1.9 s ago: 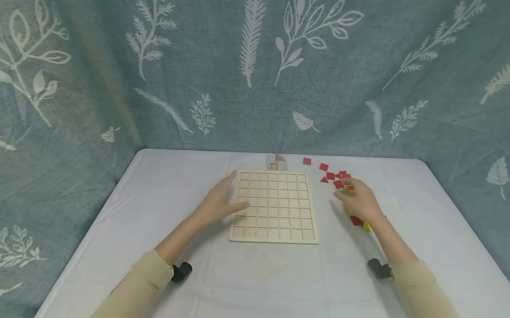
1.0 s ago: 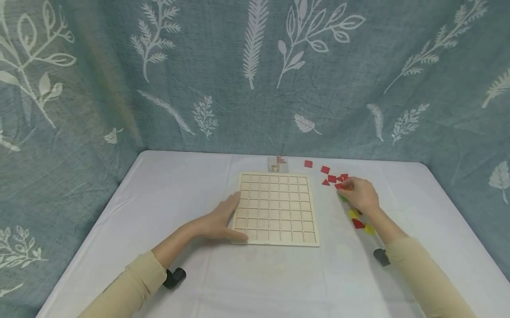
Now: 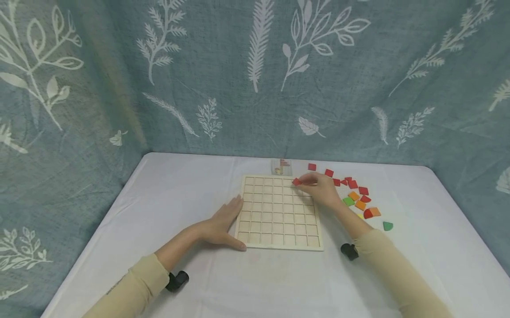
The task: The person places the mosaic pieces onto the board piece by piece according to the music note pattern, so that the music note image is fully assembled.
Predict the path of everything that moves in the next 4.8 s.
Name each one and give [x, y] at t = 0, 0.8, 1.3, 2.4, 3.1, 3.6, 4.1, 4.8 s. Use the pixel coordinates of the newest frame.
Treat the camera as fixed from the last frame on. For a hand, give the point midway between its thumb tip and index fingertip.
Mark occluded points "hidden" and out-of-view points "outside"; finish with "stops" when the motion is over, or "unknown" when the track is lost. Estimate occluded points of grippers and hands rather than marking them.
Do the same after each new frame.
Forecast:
red square tile: [296, 182] [278, 182] stops
red triangle tile: [329, 186] [329, 186] [329, 186] [329, 187] [312, 182] [287, 182] stops
right hand: [287, 183] [269, 182] [278, 175] [315, 184] [300, 180] [276, 180] [275, 180] [300, 179]

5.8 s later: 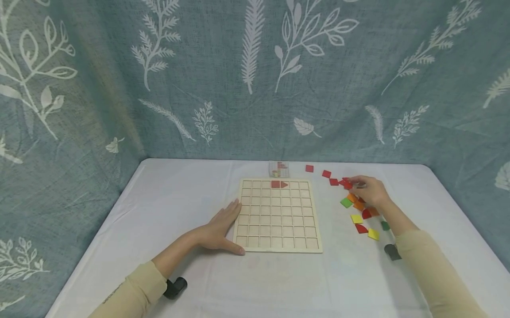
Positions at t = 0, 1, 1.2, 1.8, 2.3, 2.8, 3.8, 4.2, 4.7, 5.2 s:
red square tile: [348, 185] [322, 184] [308, 186] [283, 190] [276, 192] stops
red square tile: [334, 182] [334, 182] [334, 182] [334, 182] [334, 182] [334, 182] [334, 181] [331, 182] [311, 183] [289, 189]
right hand: [336, 185] [310, 185] [297, 187] [271, 192] [267, 192] [274, 186] [322, 181] [321, 182] [301, 184] [279, 189]

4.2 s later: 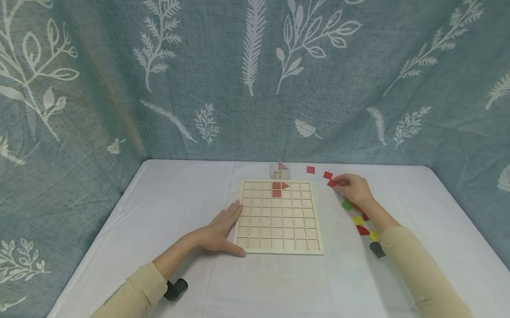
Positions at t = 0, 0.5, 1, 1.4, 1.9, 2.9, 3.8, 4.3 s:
red square tile: [332, 184] [312, 185] [290, 190] [287, 192] stops
red triangle tile: [341, 186] [341, 186] [341, 186] [341, 186] [341, 186] [340, 188] [328, 187] [298, 193]
right hand: [322, 183] [302, 185] [279, 191] [278, 192] [279, 190] [329, 188] [317, 186] [288, 191]

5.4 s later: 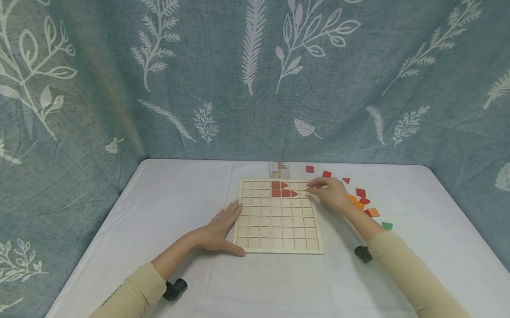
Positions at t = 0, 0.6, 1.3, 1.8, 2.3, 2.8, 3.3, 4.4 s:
red square tile: [327, 174] [327, 174] [325, 175] [308, 180] [286, 195] [276, 201] stops
right hand: [296, 187] [317, 178] [316, 175] [300, 180] [277, 195] [268, 201] [278, 197] [347, 191]

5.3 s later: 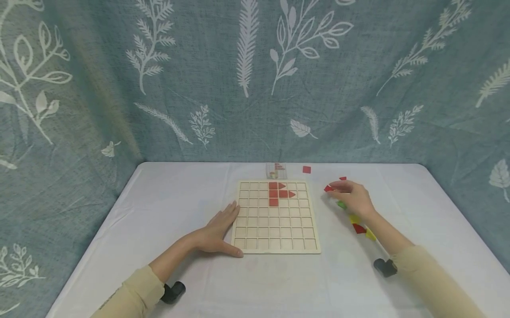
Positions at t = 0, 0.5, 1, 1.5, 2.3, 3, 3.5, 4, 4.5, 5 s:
red square tile: [329, 188] [299, 197] [285, 202] stops
red square tile: [307, 170] [307, 170] [307, 170] [307, 170] [307, 170] [304, 171] [301, 177] [294, 199] stops
right hand: [317, 188] [287, 196] [272, 203] [274, 197] [298, 172] [296, 171] [291, 178] [285, 198] [285, 200] [301, 188]

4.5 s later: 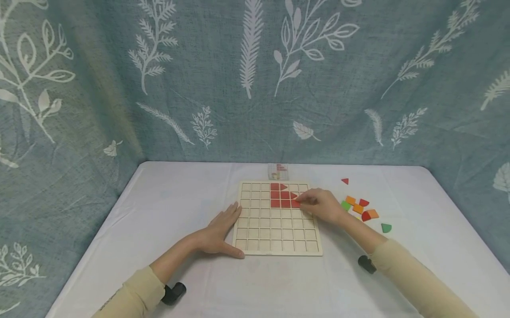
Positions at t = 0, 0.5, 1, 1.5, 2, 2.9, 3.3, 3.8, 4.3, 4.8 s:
red triangle tile: [345, 181] [345, 181] [345, 181] [345, 180] [325, 187] [305, 203] stops
right hand: [287, 202] [303, 190] [334, 177] [334, 180] [314, 188] [293, 202] [291, 202] [298, 200] [333, 198] [339, 199]

